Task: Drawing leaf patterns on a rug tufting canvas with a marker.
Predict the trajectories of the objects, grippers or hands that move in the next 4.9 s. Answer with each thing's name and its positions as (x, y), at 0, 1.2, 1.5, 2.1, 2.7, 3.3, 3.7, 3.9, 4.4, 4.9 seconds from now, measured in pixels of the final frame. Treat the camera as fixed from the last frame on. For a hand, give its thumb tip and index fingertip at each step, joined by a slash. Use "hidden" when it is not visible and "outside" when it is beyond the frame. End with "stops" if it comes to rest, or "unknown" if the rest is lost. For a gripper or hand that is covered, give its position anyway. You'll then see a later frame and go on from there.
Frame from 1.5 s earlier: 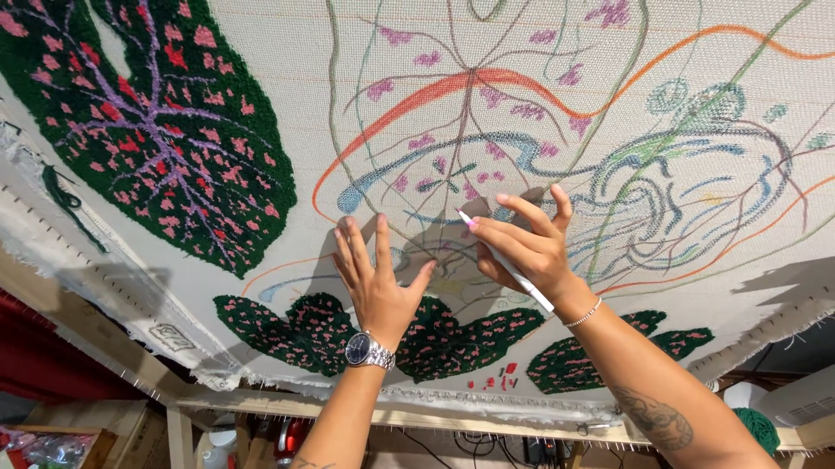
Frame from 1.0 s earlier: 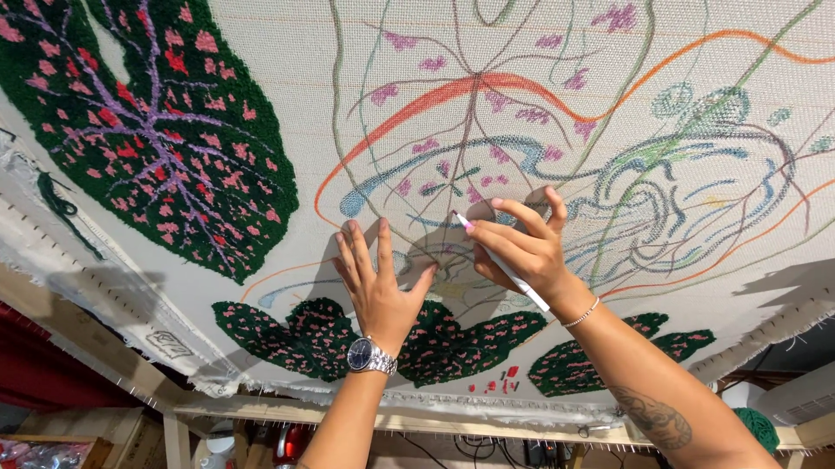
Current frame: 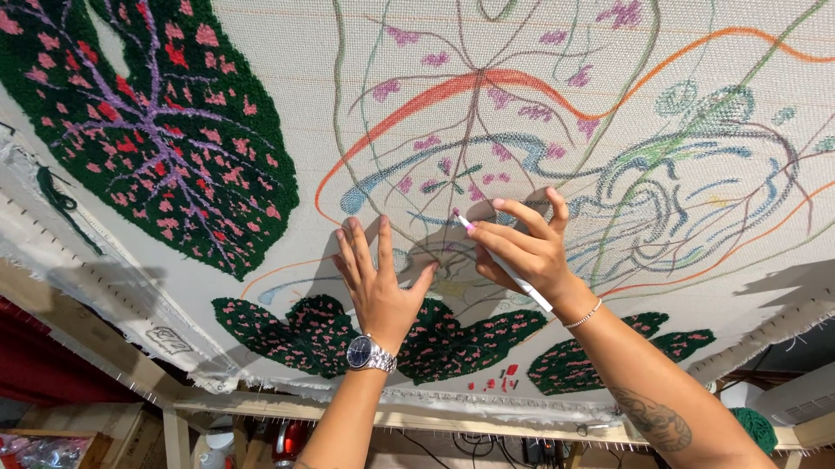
white marker with pink tip: (505, 264) (504, 265) (508, 265) (515, 266) (522, 266) (525, 266) stops
right hand: (475, 251)/(472, 232) (476, 254)/(470, 235) (477, 251)/(475, 233) (493, 245)/(484, 232) (502, 245)/(492, 230) stops

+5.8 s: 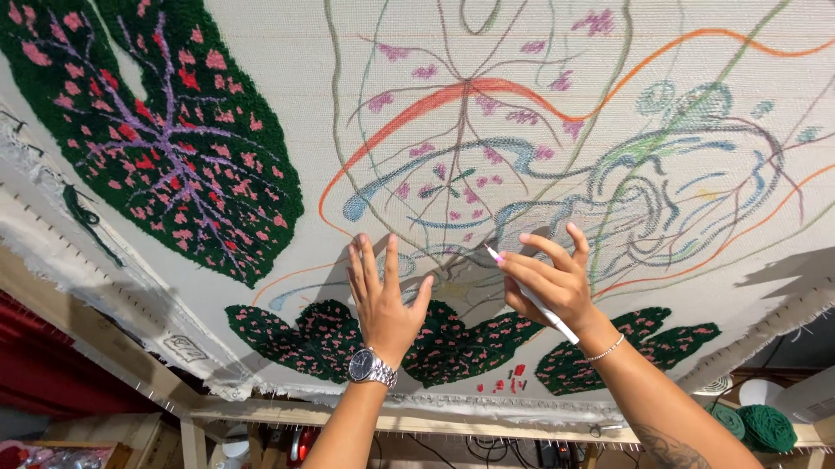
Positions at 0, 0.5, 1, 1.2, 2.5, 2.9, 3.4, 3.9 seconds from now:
white marker with pink tip: (532, 294) (548, 269) (561, 265) (559, 257) (570, 192) (578, 162) (563, 146) (566, 146)
left hand: (430, 280)/(390, 236) (417, 273)/(396, 231) (431, 279)/(420, 278) (430, 267)/(416, 248) (447, 208)/(413, 156) (447, 196)/(400, 140) (449, 180)/(396, 121) (447, 182)/(395, 120)
right hand: (508, 276)/(502, 263) (527, 250)/(521, 233) (539, 246)/(538, 232) (537, 240)/(534, 228) (541, 171)/(541, 160) (548, 135)/(548, 119) (532, 119)/(531, 100) (535, 120)/(537, 102)

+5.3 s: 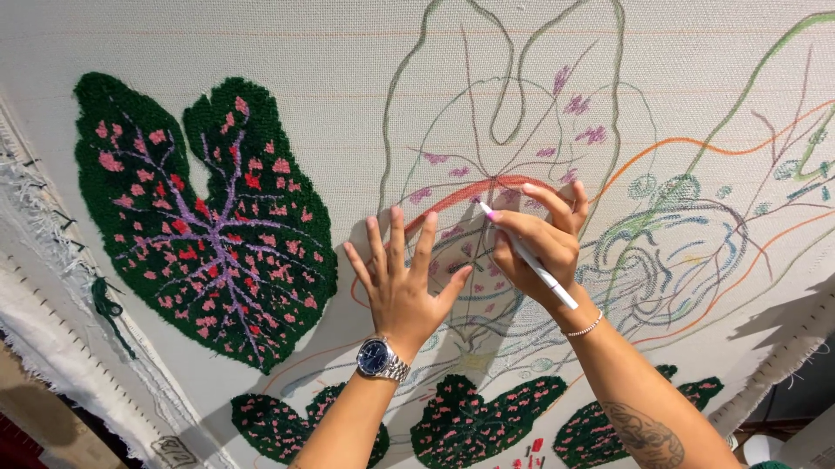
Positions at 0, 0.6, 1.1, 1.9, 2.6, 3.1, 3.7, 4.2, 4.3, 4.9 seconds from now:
white marker with pink tip: (527, 255) (521, 251) (524, 255) (526, 255) (538, 233) (550, 213) (547, 214) stops
right hand: (500, 231)/(498, 218) (492, 229)/(488, 216) (496, 231)/(492, 218) (495, 235)/(492, 220) (510, 207)/(508, 194) (524, 189)/(522, 176) (520, 188)/(518, 179) (516, 188)/(515, 178) stops

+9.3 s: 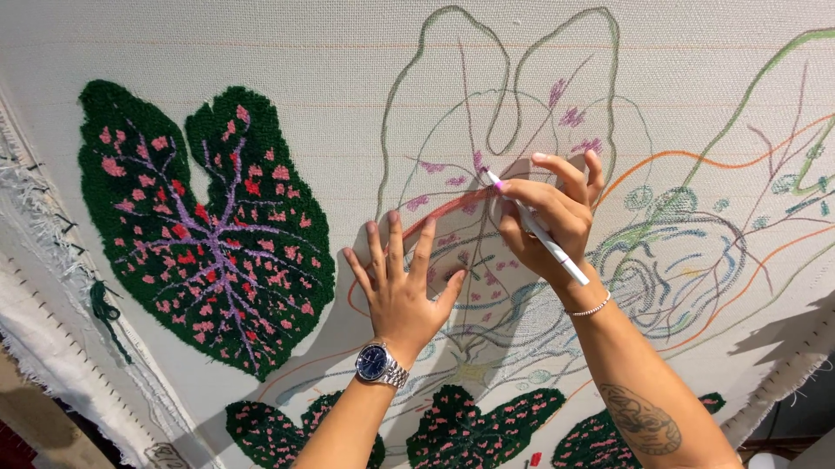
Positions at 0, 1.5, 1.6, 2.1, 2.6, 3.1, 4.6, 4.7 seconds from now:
white marker with pink tip: (536, 227) (541, 229) (542, 227) (536, 229) (585, 202) (587, 187) (582, 188) (581, 185)
right hand: (507, 205)/(506, 192) (513, 208)/(511, 197) (515, 206)/(511, 193) (504, 210)/(501, 195) (562, 174)/(558, 160) (558, 163)/(556, 149) (552, 162)/(547, 147) (552, 161)/(546, 147)

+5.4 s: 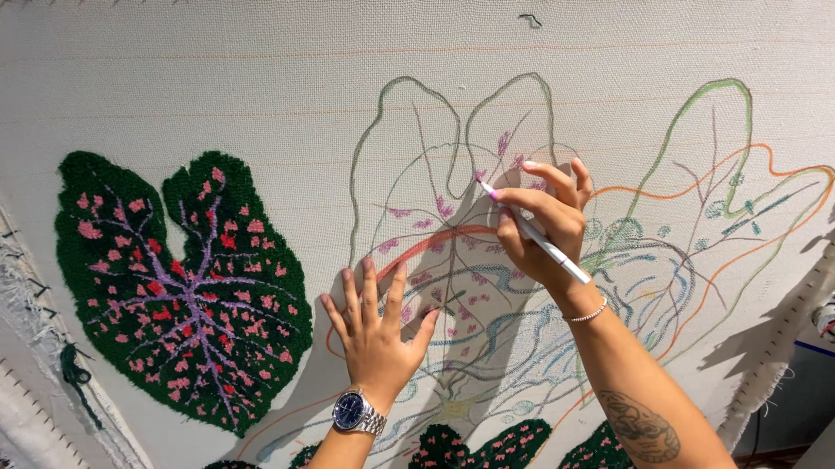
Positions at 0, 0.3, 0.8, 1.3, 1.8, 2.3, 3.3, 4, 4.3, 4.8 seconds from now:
white marker with pink tip: (534, 231) (535, 235) (505, 225) (490, 207) (495, 201) (493, 202) (493, 209) (497, 213) (498, 211) (495, 206)
left hand: (435, 316)/(402, 268) (434, 316)/(401, 267) (434, 317)/(400, 268) (428, 259)/(395, 199) (426, 211)/(387, 146) (408, 202)/(389, 146) stops
right hand: (504, 212)/(498, 201) (506, 215)/(502, 203) (473, 207)/(469, 192) (458, 195)/(449, 176) (464, 187)/(454, 171) (462, 189)/(454, 173) (461, 196)/(452, 180) (467, 198)/(457, 183) (470, 195)/(461, 179) (465, 190)/(459, 175)

